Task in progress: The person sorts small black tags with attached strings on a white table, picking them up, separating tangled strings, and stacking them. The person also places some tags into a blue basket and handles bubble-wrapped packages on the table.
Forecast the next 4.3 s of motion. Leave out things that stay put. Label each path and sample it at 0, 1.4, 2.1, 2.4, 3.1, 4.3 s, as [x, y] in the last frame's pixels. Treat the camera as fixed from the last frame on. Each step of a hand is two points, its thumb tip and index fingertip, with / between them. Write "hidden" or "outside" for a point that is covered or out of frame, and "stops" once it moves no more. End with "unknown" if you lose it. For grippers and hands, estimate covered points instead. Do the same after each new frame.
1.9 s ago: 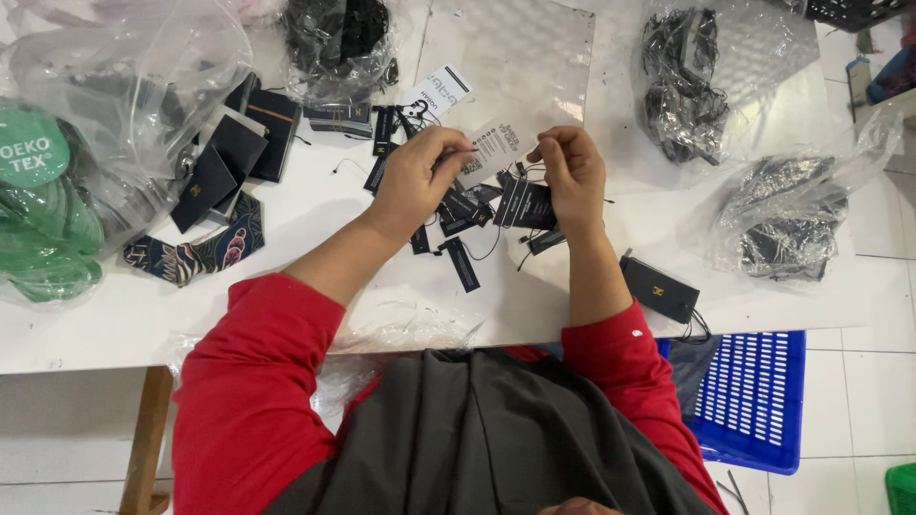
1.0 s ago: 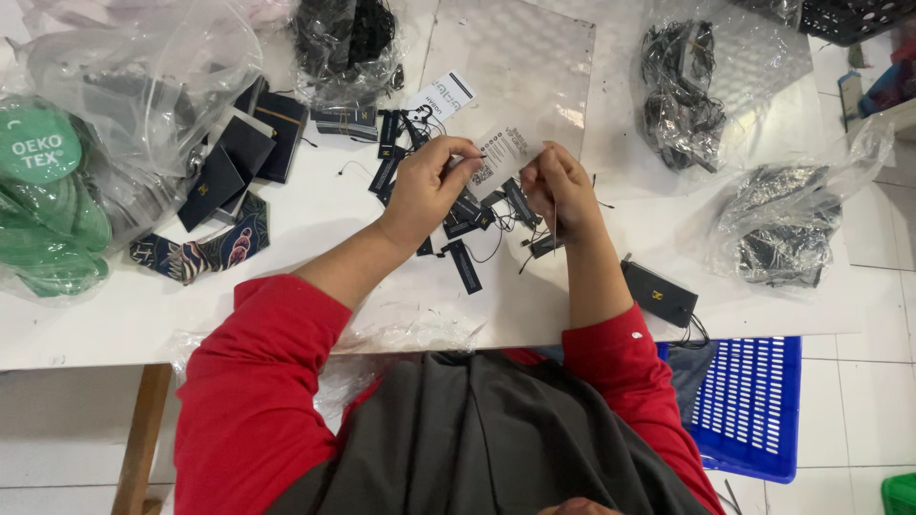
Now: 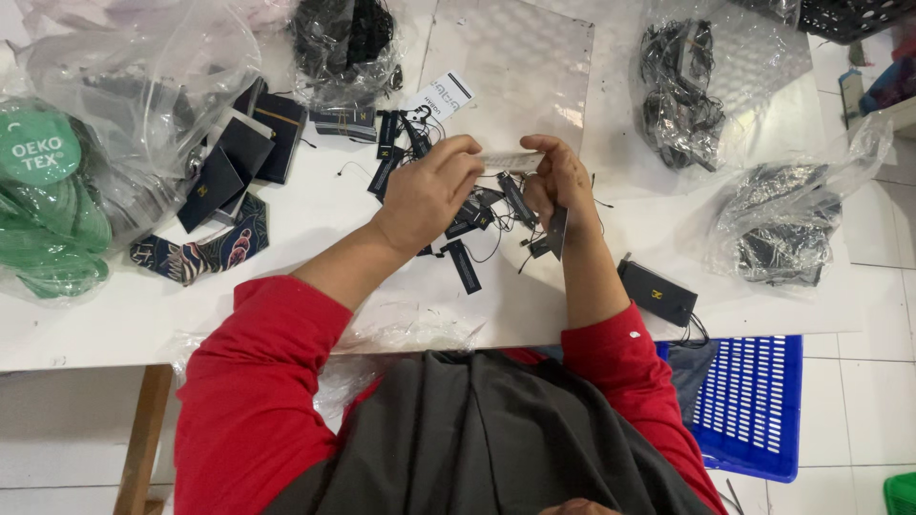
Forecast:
translucent QR code tag: [508, 162] [501, 155] [501, 164] [511, 164] [505, 178] [524, 178]
black hang tag with gold logo: [555, 232] [525, 213] [511, 198] [518, 192] [519, 199] [540, 186]
left hand: [480, 173]/[474, 168] [485, 197]/[486, 185] [477, 196]/[480, 186] [503, 208]/[489, 181] [492, 184]/[481, 178] [466, 159]/[478, 141]
right hand: [562, 153]/[533, 149] [526, 180]/[519, 171] [545, 157]/[534, 134] [526, 162]/[535, 128] [527, 163]/[525, 143] [546, 150]/[542, 148]

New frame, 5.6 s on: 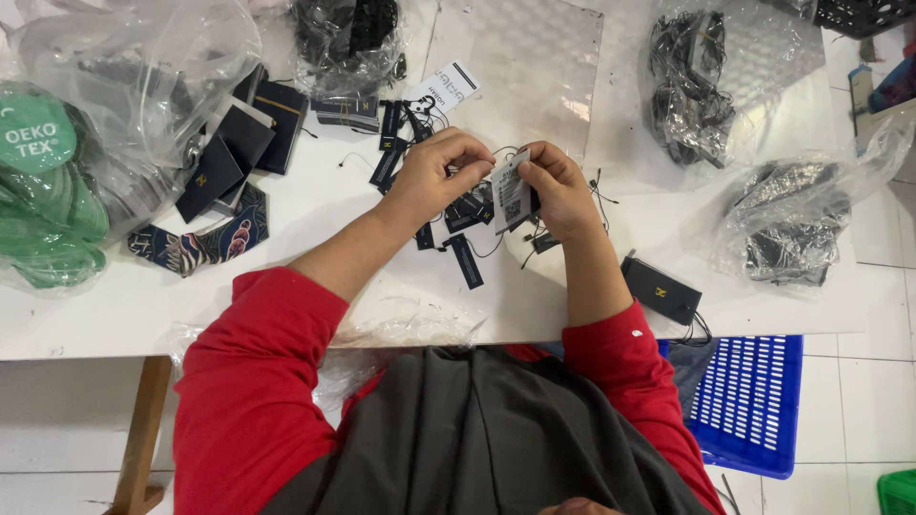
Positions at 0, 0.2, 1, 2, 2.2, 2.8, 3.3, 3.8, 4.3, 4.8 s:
translucent QR code tag: [511, 190] [511, 192] [511, 199] [508, 201] [508, 201] [511, 200] [510, 205] [506, 197] [499, 175] [506, 197]
black hang tag with gold logo: [530, 197] [528, 200] [526, 204] hidden hidden hidden hidden hidden hidden [486, 172]
thin black tag string: [505, 149] [507, 148] [506, 148] [505, 148] [505, 148] [505, 149] [504, 150] [501, 150] [495, 151] [529, 151]
left hand: [487, 168]/[488, 161] [489, 178]/[492, 169] [489, 175]/[492, 172] [489, 185]/[495, 181] [491, 180]/[496, 179] [493, 179]/[495, 173] [493, 190]/[495, 183] [492, 178]/[495, 177] [486, 169]/[490, 163] [487, 165]/[481, 135]
right hand: [523, 164]/[520, 161] [522, 169]/[518, 164] [522, 176]/[519, 167] [516, 178]/[514, 172] [515, 177]/[512, 173] [518, 177]/[516, 170] [513, 181]/[510, 175] [513, 177]/[522, 151] [504, 167]/[506, 158] [573, 152]/[575, 148]

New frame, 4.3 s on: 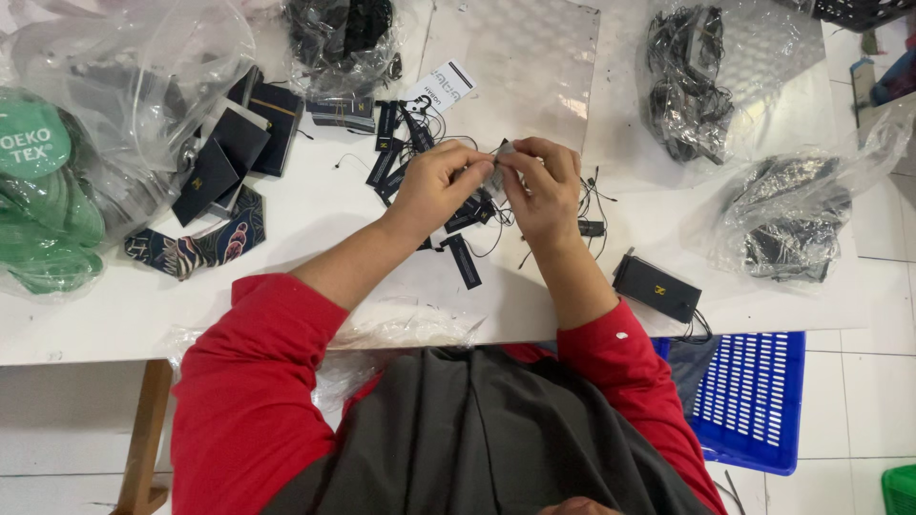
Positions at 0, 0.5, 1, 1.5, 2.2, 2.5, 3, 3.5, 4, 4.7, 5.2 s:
translucent QR code tag: [499, 175] [507, 197] [511, 233] [655, 319] [651, 302] [650, 295] stops
black hang tag with gold logo: hidden [486, 171] [504, 198] [653, 288] [658, 272] stops
black hang tag with translucent backing tag: hidden hidden hidden hidden [457, 193] [457, 193] [444, 196] [442, 198] [447, 195] [505, 161] [571, 125]
thin black tag string: [495, 150] [530, 150] [622, 205] [752, 319] [726, 294] stops
left hand: [487, 168]/[491, 162] [488, 164]/[481, 135] [504, 190]/[517, 166] [669, 285]/[690, 267] [430, 218]/[422, 209] [427, 224]/[425, 208] [419, 230]/[419, 201] [424, 229]/[434, 186] [425, 162]/[428, 156] [451, 188]/[440, 129] [428, 162]/[432, 155]
right hand: [505, 167]/[506, 157] [574, 151]/[577, 147] [721, 222]/[731, 220] [818, 352]/[827, 354] [601, 247]/[601, 236] [473, 222]/[467, 179] [473, 224]/[465, 192] [473, 217]/[468, 195] [475, 213]/[476, 165] [532, 158]/[530, 156] [599, 140]/[596, 133]

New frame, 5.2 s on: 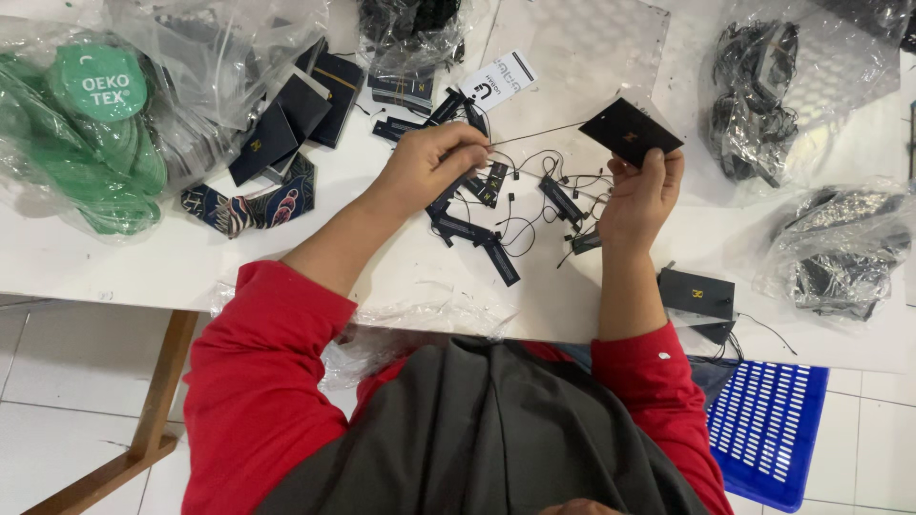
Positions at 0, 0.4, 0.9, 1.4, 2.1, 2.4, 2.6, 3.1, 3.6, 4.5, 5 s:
black hang tag with translucent backing tag: [630, 133] [559, 152] [567, 153] [535, 192] [534, 190] [598, 161] [631, 155] [618, 154] [615, 160] [668, 153] [649, 158]
left hand: [481, 155]/[486, 149] [492, 193]/[495, 187] [498, 171]/[496, 125] [505, 189]/[509, 172] [505, 212]/[510, 198] [464, 130]/[471, 120] [499, 194]/[504, 191] [498, 218]/[506, 208] [534, 154]/[534, 144] [509, 187]/[518, 186] [511, 208]/[516, 201]
right hand: [658, 152]/[655, 144] [592, 167]/[597, 164] [597, 164]/[601, 164] [532, 197]/[540, 184] [536, 191]/[541, 180] [598, 159]/[597, 157] [633, 151]/[632, 145] [621, 150]/[618, 145] [617, 154]/[614, 149] [674, 150]/[674, 136] [652, 157]/[656, 139]

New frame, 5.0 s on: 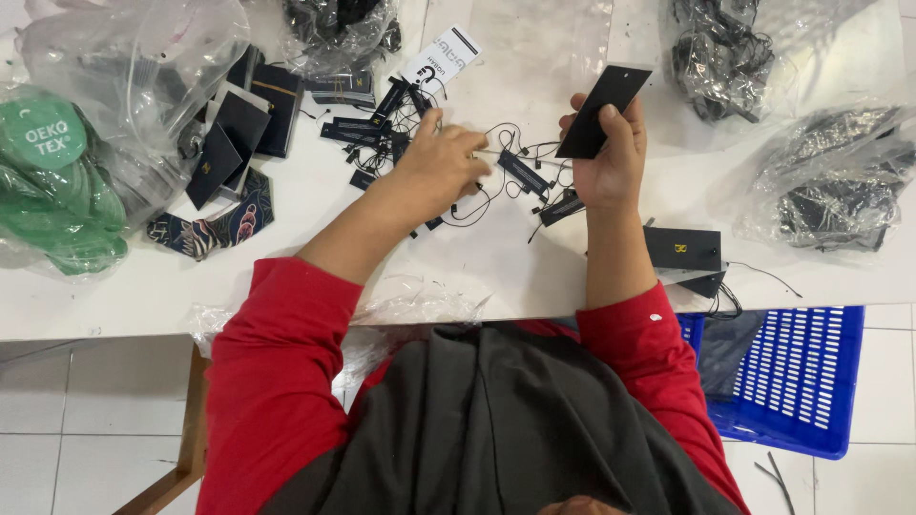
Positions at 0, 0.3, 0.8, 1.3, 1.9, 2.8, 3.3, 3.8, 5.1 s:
black hang tag with translucent backing tag: [603, 112] [564, 141] [553, 168] [525, 165] [524, 147] [515, 143] [513, 148] [516, 151] [504, 164]
thin black tag string: hidden [509, 141] [457, 109] [488, 139] [474, 141] hidden hidden hidden hidden
left hand: [475, 186]/[479, 179] [494, 162]/[491, 154] [404, 72]/[399, 65] [491, 177]/[495, 165] [469, 129]/[471, 117] [480, 118]/[486, 106] [489, 125]/[483, 117] [490, 128]/[492, 112] [500, 137]/[497, 128]
right hand: [606, 110]/[607, 91] [568, 139]/[556, 118] [560, 169]/[548, 163] [528, 164]/[515, 154] [524, 143]/[512, 132] [517, 142]/[509, 121] [520, 134]/[504, 127] [520, 135]/[512, 125] [498, 159]/[506, 122]

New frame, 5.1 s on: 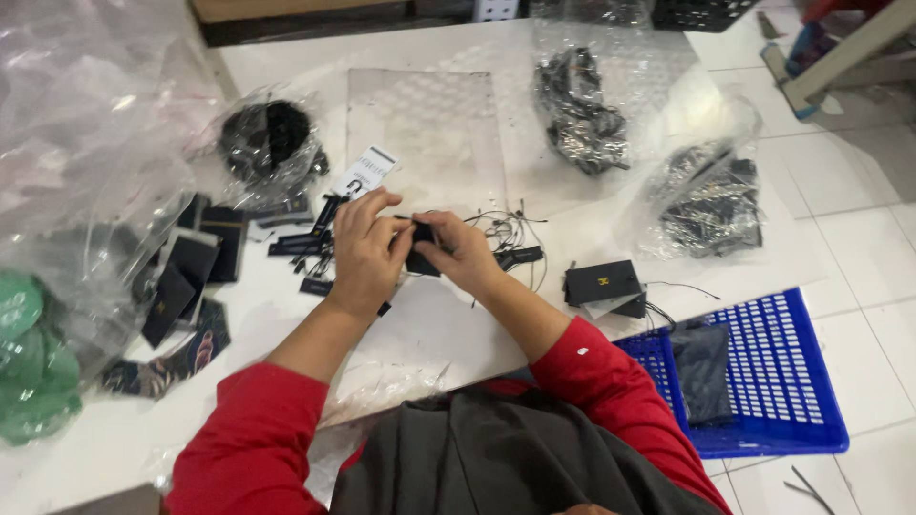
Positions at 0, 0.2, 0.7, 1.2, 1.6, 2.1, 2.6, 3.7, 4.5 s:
black hang tag with translucent backing tag: [422, 250] [425, 245] [438, 247] [432, 255] [417, 253] [414, 241] [420, 242] [566, 260] [601, 281]
left hand: [409, 230]/[404, 224] [418, 226]/[411, 220] [428, 225]/[418, 222] [427, 227]/[421, 225] [421, 221]/[413, 222] [422, 224]/[415, 221] [424, 226]/[412, 195] [571, 248]/[580, 234] [595, 307]/[610, 262]
right hand: [420, 248]/[417, 218] [426, 245]/[421, 215] [432, 233]/[426, 215] [430, 234]/[421, 215] [429, 228]/[420, 215] [446, 210]/[427, 211] [447, 209]/[452, 201] [731, 277]/[749, 275] [725, 304]/[738, 298]

